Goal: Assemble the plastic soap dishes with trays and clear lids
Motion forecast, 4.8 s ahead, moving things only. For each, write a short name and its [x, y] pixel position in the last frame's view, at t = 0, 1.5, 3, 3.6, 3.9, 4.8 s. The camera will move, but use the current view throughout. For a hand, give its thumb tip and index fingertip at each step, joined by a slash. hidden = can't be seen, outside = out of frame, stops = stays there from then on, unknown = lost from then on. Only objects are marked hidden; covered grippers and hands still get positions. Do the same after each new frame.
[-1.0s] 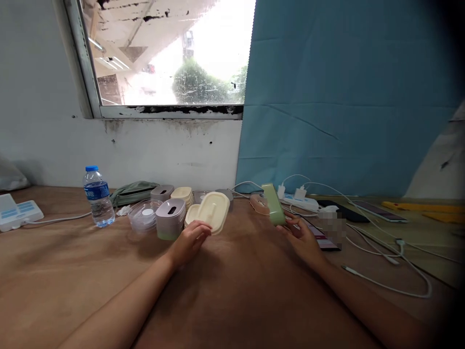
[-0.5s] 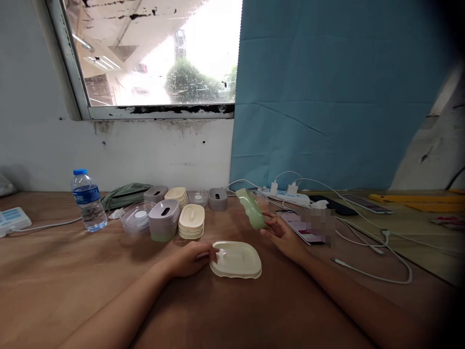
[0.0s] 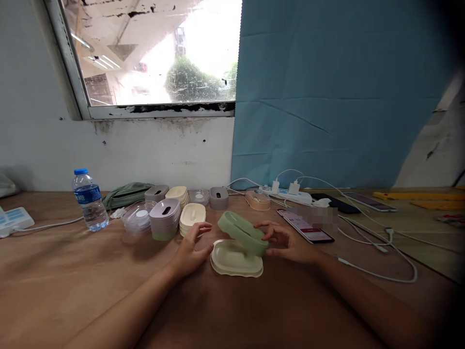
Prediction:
green slotted soap dish: [243, 234] [238, 250] [227, 256] [229, 253] [227, 248] [227, 248]
clear lid with sticker: [199, 198] [199, 198] [193, 198] [203, 192] [224, 220] [247, 238]
left hand: [211, 245]/[212, 228] [225, 255]/[220, 243] [224, 263]/[219, 253] [221, 255]/[214, 234] [215, 244]/[197, 216] [241, 280]/[246, 268]
right hand: [269, 252]/[268, 244] [261, 275]/[250, 252] [195, 201]/[195, 198] [234, 191]/[230, 193] [258, 216]/[253, 219] [243, 265]/[246, 216]

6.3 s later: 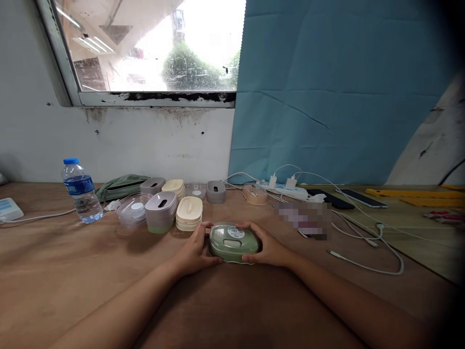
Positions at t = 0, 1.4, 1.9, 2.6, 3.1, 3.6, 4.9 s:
clear lid with sticker: [234, 238] [264, 215] [259, 288] [232, 239] [231, 238] [231, 238] [232, 243]
left hand: [221, 263]/[215, 228] [220, 260]/[215, 224] [236, 298]/[248, 248] [227, 262]/[219, 212] [225, 256]/[217, 213] [228, 261]/[218, 217] [226, 263]/[220, 234]
right hand: [244, 260]/[238, 228] [292, 216]/[256, 215] unknown

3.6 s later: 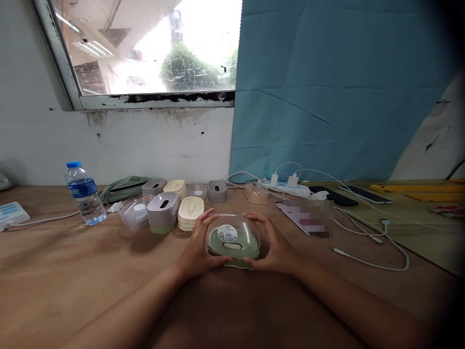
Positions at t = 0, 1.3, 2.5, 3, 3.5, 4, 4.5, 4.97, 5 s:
green slotted soap dish: [234, 248] [235, 249] [237, 249] [246, 251] [260, 177] [257, 181] stops
clear lid with sticker: [232, 238] [234, 242] [236, 244] [245, 247] [261, 174] [258, 177] stops
gray slotted soap dish: [217, 188] [217, 188] [217, 188] [217, 188] [217, 188] [217, 188] [217, 188] [225, 185] [228, 189]
left hand: [230, 260]/[220, 217] [229, 262]/[221, 233] [224, 271]/[223, 231] [220, 264]/[219, 227] [214, 237]/[213, 226] [215, 235]/[215, 232] [193, 222]/[200, 219] [192, 221]/[198, 216] [192, 221]/[198, 216]
right hand: [247, 258]/[247, 218] [254, 263]/[246, 232] [259, 270]/[248, 234] [267, 281]/[257, 239] [258, 186]/[273, 177] [253, 185]/[267, 175] [215, 198]/[216, 190] [228, 198]/[226, 189] [232, 203]/[229, 194]

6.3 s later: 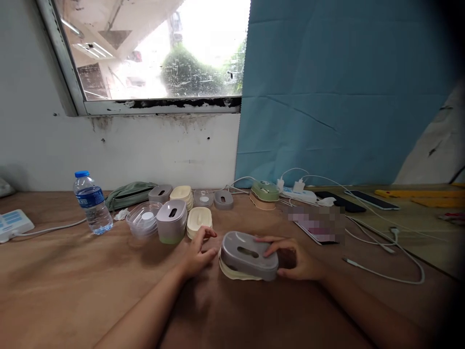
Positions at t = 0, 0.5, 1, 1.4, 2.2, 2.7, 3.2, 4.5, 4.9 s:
gray slotted soap dish: [248, 255] [249, 256] [249, 257] [249, 259] [250, 263] stops
cream plastic tray: [234, 271] [236, 274] [244, 278] [246, 279] hidden hidden hidden hidden hidden
clear lid with sticker: [203, 198] [203, 198] [203, 198] [203, 198] [203, 198] [203, 198] [204, 199] [245, 235] [247, 253]
left hand: [216, 251]/[216, 239] [233, 280]/[229, 239] [232, 289]/[227, 237] [232, 286]/[226, 238] [236, 286]/[235, 254] [235, 287]/[233, 253] [231, 288]/[230, 253] [230, 248]/[220, 225] [230, 257]/[220, 239]
right hand: [277, 272]/[264, 259] [272, 290]/[262, 257] [269, 285]/[256, 244] [270, 287]/[254, 244] [273, 294]/[253, 245] [268, 286]/[251, 241] [208, 207]/[206, 203] [275, 235]/[265, 223] [267, 278]/[258, 237]

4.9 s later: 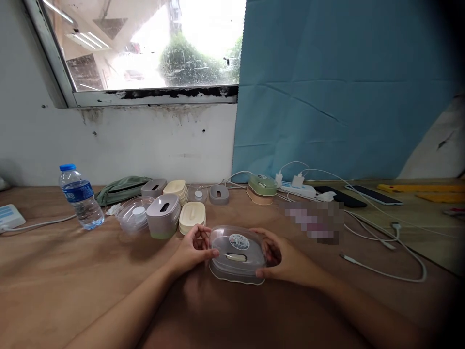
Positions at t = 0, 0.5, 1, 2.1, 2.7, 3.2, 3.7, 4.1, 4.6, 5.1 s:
gray slotted soap dish: [238, 261] [238, 261] [240, 259] [237, 197] [236, 194] [240, 194] stops
clear lid with sticker: [238, 248] [238, 253] [241, 251] [237, 193] [236, 190] [240, 190] stops
gray slotted soap dish: [219, 194] [219, 194] [219, 194] [219, 194] [219, 194] [216, 193] [228, 205] [236, 243] [235, 251] [263, 218]
cream plastic tray: [193, 213] [193, 213] [193, 213] [193, 213] [193, 213] [193, 213] [192, 212] [192, 213] [193, 213] [218, 221]
left hand: [219, 252]/[210, 233] [220, 262]/[212, 242] [221, 256]/[218, 238] [215, 258]/[218, 253] [215, 258]/[218, 254] [203, 240]/[210, 239] [192, 231]/[200, 227] [192, 228]/[199, 226] [194, 228]/[199, 227] [205, 240]/[210, 245]
right hand: [257, 274]/[249, 232] [259, 278]/[248, 238] [260, 286]/[240, 241] [235, 205]/[237, 195] [238, 201]/[237, 189] [213, 203]/[214, 198] [236, 223]/[232, 214] [268, 259]/[255, 253] [264, 268]/[250, 250] [273, 241]/[273, 226]

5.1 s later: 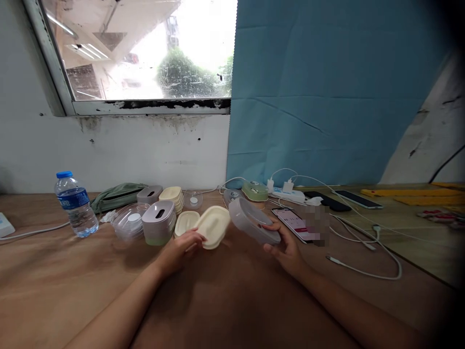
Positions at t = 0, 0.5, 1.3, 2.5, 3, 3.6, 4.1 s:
gray slotted soap dish: [254, 222] [239, 244] [235, 257] [236, 264] stops
cream plastic tray: [212, 227] [229, 266] [232, 277] hidden hidden hidden hidden
left hand: [200, 245]/[204, 250] [200, 252]/[209, 258] [217, 280]/[215, 254] [219, 289]/[217, 260] [203, 221]/[208, 216] unknown
right hand: [263, 245]/[264, 231] [254, 265]/[252, 245] [252, 286]/[247, 260] [260, 298]/[240, 268] [261, 297]/[239, 262] stops

